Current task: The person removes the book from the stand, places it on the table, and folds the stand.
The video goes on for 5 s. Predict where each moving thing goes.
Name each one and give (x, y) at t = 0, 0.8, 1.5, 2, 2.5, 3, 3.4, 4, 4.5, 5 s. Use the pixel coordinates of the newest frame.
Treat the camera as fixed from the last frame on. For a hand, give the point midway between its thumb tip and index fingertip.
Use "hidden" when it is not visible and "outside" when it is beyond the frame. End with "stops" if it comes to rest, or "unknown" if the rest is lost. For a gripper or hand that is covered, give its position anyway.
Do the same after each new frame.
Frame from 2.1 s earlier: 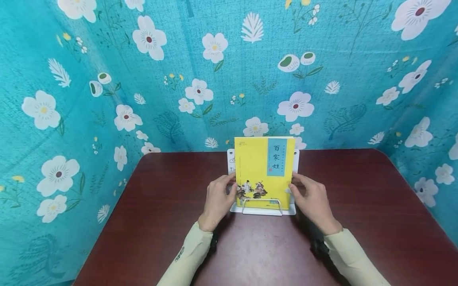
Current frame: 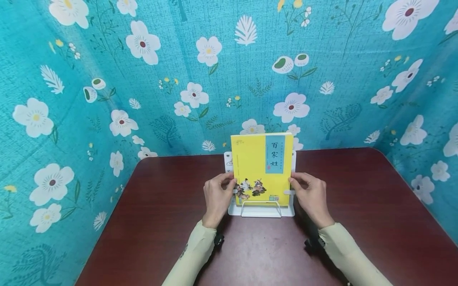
yellow book: (262, 170) (264, 165) (265, 162) (268, 159) (269, 158) (270, 161) (274, 163) (284, 167) (299, 171) (307, 173)
left hand: (239, 176) (239, 172) (238, 167) (239, 167) (240, 167) (243, 169) (248, 172) (258, 176) (271, 179) (278, 181)
right hand: (294, 177) (296, 172) (297, 168) (300, 166) (302, 167) (304, 167) (309, 168) (320, 171) (335, 175) (341, 177)

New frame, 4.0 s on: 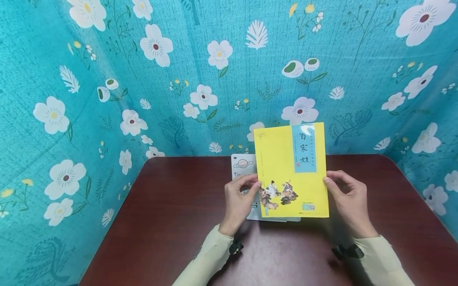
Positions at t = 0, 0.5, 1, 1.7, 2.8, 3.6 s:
yellow book: (292, 171) (307, 175) (315, 178) (327, 180) (343, 184) (347, 191)
left hand: (265, 179) (279, 182) (285, 185) (298, 185) (314, 188) (319, 195)
right hand: (328, 176) (344, 181) (350, 182) (364, 184) (381, 189) (384, 194)

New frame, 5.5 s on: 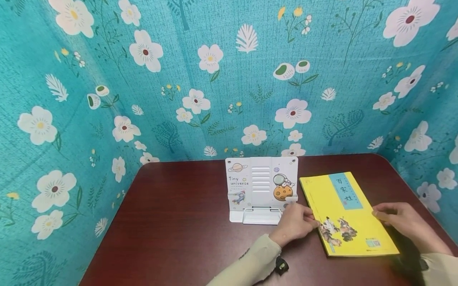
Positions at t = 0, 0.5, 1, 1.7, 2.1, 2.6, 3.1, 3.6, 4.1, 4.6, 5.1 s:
left hand: (322, 225) (321, 224) (321, 226) (319, 215) (316, 210) (311, 204) (299, 200) (283, 200) (274, 197) (264, 195) (253, 192)
right hand: (379, 212) (375, 215) (376, 215) (368, 204) (353, 202) (336, 196) (324, 194) (316, 193) (311, 189) (306, 188) (305, 187)

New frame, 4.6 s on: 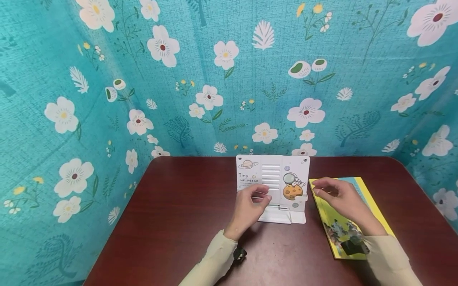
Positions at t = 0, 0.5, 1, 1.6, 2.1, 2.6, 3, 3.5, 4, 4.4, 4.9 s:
left hand: (274, 194) (264, 190) (252, 184) (242, 182) (242, 183) (242, 183) (241, 184) (241, 189) (243, 198) (247, 205) (260, 212)
right hand: (317, 189) (316, 188) (318, 185) (314, 185) (313, 185) (310, 184) (308, 181) (308, 177) (305, 174) (300, 172) (292, 172)

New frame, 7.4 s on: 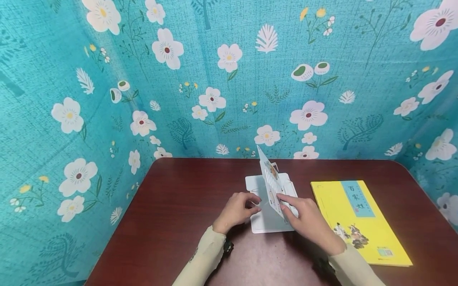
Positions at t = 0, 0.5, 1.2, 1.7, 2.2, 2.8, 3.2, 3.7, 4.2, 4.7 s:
left hand: (265, 205) (266, 206) (267, 206) (267, 207) (265, 209) (265, 207) (266, 202) (266, 194) (262, 185) (257, 179)
right hand: (283, 202) (283, 209) (282, 215) (289, 210) (297, 209) (296, 209) (293, 209) (287, 211) (283, 214) (280, 215)

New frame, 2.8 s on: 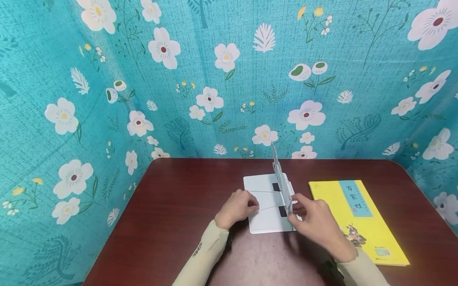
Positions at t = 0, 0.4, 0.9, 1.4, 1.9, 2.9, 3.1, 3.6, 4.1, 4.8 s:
white folding book stand: (278, 196) (277, 196) (274, 196) (271, 196) (269, 197) (266, 196) stops
left hand: (263, 207) (264, 202) (264, 194) (260, 185) (255, 179) (246, 181) (243, 182) (240, 185) (237, 190) (236, 194)
right hand: (294, 209) (291, 210) (285, 212) (281, 214) (277, 215) (272, 220) (271, 221) (268, 224) (266, 225) (270, 226)

